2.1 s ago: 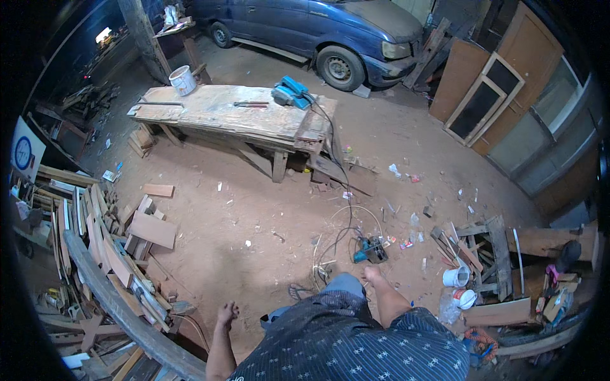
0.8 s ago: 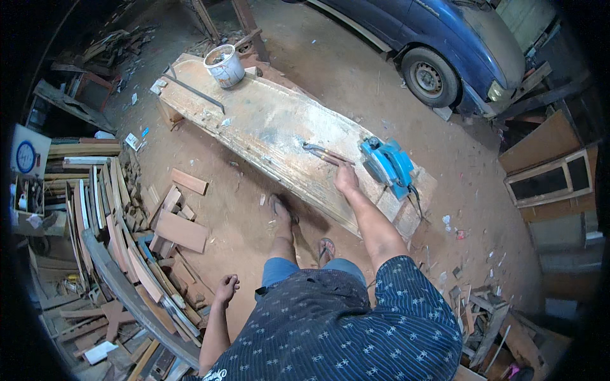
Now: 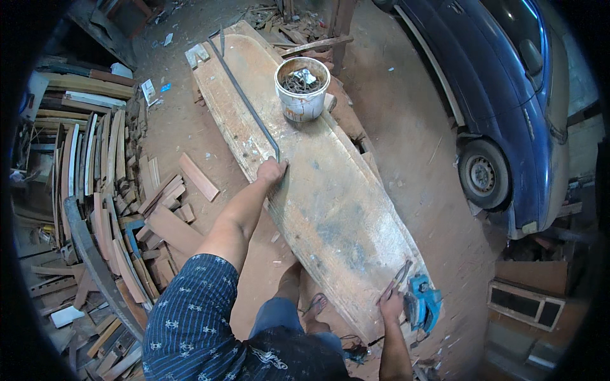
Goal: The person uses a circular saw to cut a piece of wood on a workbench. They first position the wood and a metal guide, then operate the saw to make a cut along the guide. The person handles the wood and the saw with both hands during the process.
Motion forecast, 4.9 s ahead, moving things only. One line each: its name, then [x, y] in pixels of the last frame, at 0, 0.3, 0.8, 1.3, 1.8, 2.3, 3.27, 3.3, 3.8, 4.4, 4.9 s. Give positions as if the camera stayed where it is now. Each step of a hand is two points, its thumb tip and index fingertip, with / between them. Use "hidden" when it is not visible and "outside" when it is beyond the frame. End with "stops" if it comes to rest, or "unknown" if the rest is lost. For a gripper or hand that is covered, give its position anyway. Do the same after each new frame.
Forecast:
long metal crowbar: [246, 101] [242, 106] [262, 173] [276, 245] [250, 139] [247, 168] [254, 322] [250, 319] [199, 331] [183, 352] [182, 360]
left hand: [283, 162]/[273, 163] [276, 170]/[270, 175] [315, 269]/[302, 273] [333, 352]/[316, 345] [278, 252]/[268, 256] [245, 173]/[255, 185] [248, 366]/[248, 364] [247, 363]/[247, 360] [207, 348]/[210, 347] [170, 364]/[173, 365] [169, 373]/[172, 373]
right hand: [385, 295]/[396, 287] [378, 295]/[385, 289] [345, 263]/[344, 259] [313, 314]/[309, 313] [265, 196]/[267, 207] [247, 253]/[247, 257] [220, 285]/[229, 301] [213, 293]/[224, 309] [101, 341]/[119, 355] outside outside

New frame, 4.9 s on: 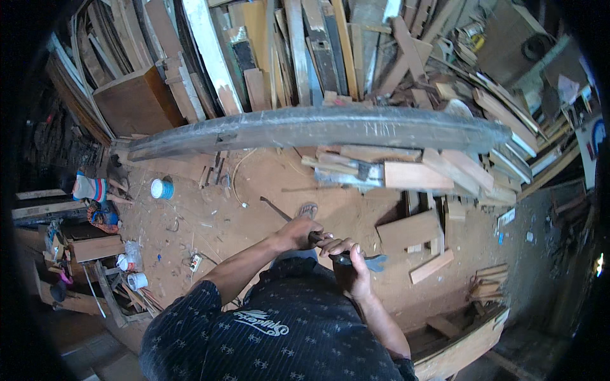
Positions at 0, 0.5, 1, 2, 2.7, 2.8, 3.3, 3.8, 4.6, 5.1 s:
long metal crowbar: [317, 239] [279, 175] [297, 165] [301, 159] [301, 159] [301, 159] [301, 159] [301, 159] hidden hidden
thick pale wooden board: [417, 176] [417, 176] [417, 176] [417, 176] [417, 176] [417, 176] [417, 176] [424, 179] [474, 287] [475, 338]
left hand: [322, 243]/[316, 239] [275, 170]/[267, 165] [234, 247]/[231, 254] [287, 208]/[282, 213] [329, 232]/[323, 235] [349, 220]/[344, 224] [384, 176]/[364, 180] [405, 178]/[398, 179] [506, 292]/[516, 276] [518, 315]/[518, 305]
right hand: [357, 247]/[333, 254] [292, 152]/[288, 155] [324, 138]/[321, 138] [339, 320]/[335, 318] [346, 352]/[342, 351] [355, 352]/[351, 351] [414, 333]/[410, 333] [413, 327]/[409, 328] [446, 321]/[464, 316] [442, 377]/[448, 373]

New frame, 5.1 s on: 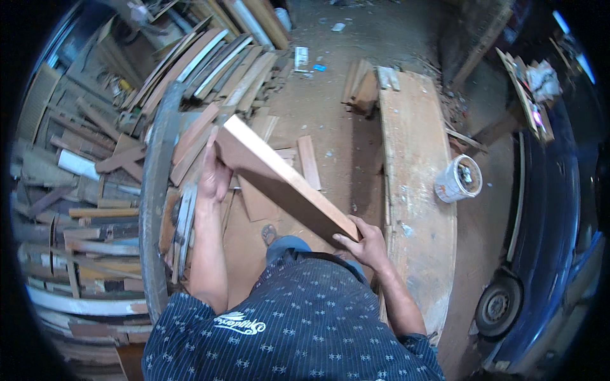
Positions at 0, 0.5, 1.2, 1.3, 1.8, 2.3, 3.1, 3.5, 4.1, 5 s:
thick pale wooden board: [284, 183] [355, 179] [398, 118] [397, 118] [397, 100] [397, 112] stops
white bucket of nails: [458, 179] [458, 179] [458, 179] [458, 179] [458, 179] [458, 179] [441, 210] [400, 307] outside [354, 361]
left hand: [201, 148]/[221, 129] [332, 150]/[360, 160] [341, 127]/[335, 138] [318, 136]/[314, 146] [328, 135]/[324, 143] [321, 128]/[315, 138] [313, 152]/[306, 155] [327, 180]/[320, 180] [290, 259]/[285, 253] outside/[375, 372]
right hand: [339, 237]/[347, 220] [379, 222]/[379, 215] [400, 143]/[408, 145] [398, 141]/[406, 143] [398, 121]/[406, 124] [448, 172]/[435, 183] [438, 229]/[437, 226] [385, 320]/[389, 318] outside [342, 373]/[336, 369]

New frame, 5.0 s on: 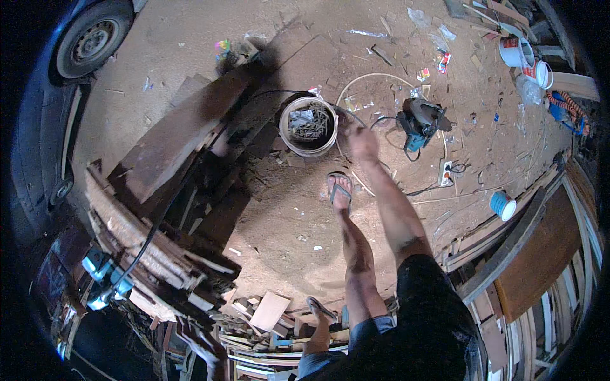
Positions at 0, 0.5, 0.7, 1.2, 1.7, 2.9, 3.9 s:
white bucket of nails: [308, 127] [311, 126] [310, 126] [357, 73] [375, 52] hidden hidden
teal circular saw: [422, 123] [422, 123] [422, 123] [422, 123] [422, 123] outside outside
left hand: [206, 332]/[184, 319] [212, 339]/[192, 327] [213, 333]/[192, 322] [213, 328]/[194, 318] [201, 317]/[182, 307] [292, 346]/[296, 341] outside
right hand: [350, 125]/[354, 134] [334, 121]/[332, 121] [324, 133]/[326, 123] [373, 90]/[370, 90] [387, 105]/[394, 110] outside outside

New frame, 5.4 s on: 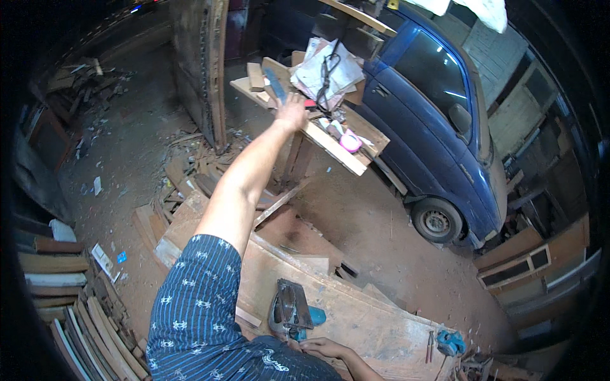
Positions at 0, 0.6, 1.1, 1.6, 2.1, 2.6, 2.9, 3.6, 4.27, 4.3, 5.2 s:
teal circular saw: [294, 311] [294, 311] [294, 311] [300, 318] [299, 315] [309, 333] [329, 354] [331, 354] [327, 354] [326, 354] [326, 348]
steel try square with red handle: [283, 93] [310, 170] [356, 304] [380, 332] [380, 332] [373, 320] [351, 316] [349, 313] [350, 317] [346, 315] [340, 303]
left hand: [307, 112]/[301, 98] [305, 229]/[323, 210] [332, 341]/[339, 331] [303, 319]/[286, 325] [310, 327]/[291, 320] [314, 350]/[301, 346] [330, 372]/[321, 366] [329, 370]/[323, 367] [326, 373]/[321, 368] [326, 373]/[320, 368] [343, 372]/[336, 369]
right hand: [305, 348]/[301, 346] [350, 321]/[342, 306] [336, 336]/[332, 334] [363, 351]/[361, 350] [362, 353]/[359, 351] [355, 343]/[353, 342] [346, 343]/[345, 340] [339, 338]/[338, 336] [337, 339]/[336, 337] [335, 339]/[334, 336] [335, 326]/[335, 321]

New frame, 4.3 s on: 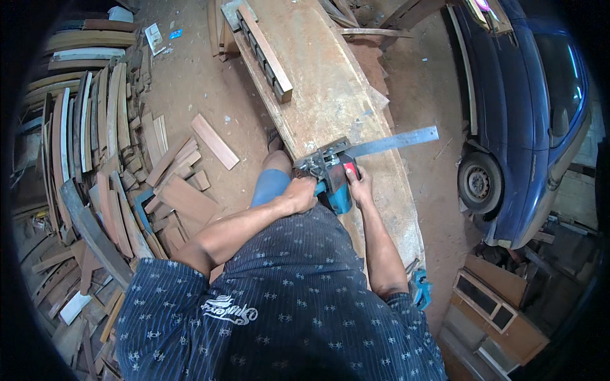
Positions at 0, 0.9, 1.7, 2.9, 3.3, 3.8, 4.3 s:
steel try square with red handle: [381, 145] [386, 126] [368, 117] [332, 105] [330, 99] stops
left hand: [312, 198]/[310, 189] [330, 209]/[324, 204] [316, 183]/[317, 190] [326, 192]/[308, 204] [301, 191]/[321, 192] [304, 187]/[318, 192] [316, 192]/[302, 191]
right hand: [348, 169]/[348, 168] [357, 158]/[359, 155] [348, 155]/[347, 150] [332, 149]/[328, 141] stops

